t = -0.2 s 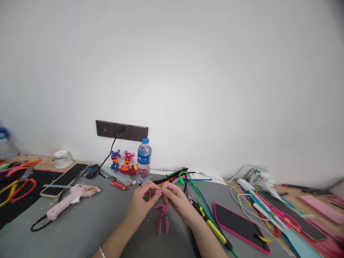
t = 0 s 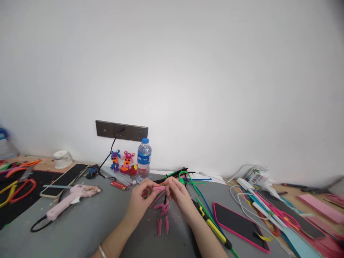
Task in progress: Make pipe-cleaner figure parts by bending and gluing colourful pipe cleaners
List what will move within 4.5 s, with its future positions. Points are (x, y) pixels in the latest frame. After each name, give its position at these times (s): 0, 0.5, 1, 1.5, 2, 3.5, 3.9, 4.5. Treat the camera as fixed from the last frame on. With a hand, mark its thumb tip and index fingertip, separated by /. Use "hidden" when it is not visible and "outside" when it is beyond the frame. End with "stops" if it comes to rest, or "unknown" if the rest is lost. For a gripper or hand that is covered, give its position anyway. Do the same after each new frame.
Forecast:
pink folded pipe-cleaner piece: (159, 188) (160, 187) (159, 188) (160, 189) (161, 188) (164, 193) (158, 185) (150, 175)
pale pink hot glue gun: (74, 196) (74, 196) (74, 196) (74, 196) (74, 196) (91, 187) (155, 167) (178, 185)
left hand: (158, 189)/(159, 190) (157, 187)/(158, 189) (156, 188)/(156, 192) (155, 188)/(156, 192) (154, 187)/(156, 192) (158, 192)/(160, 197) (148, 181)/(147, 173) (146, 177)/(146, 180)
right hand: (169, 180)/(165, 186) (163, 185)/(165, 188) (164, 185)/(165, 188) (164, 186)/(165, 188) (177, 175)/(172, 180) (89, 211)/(81, 198) (153, 186)/(146, 175) (175, 188)/(167, 189)

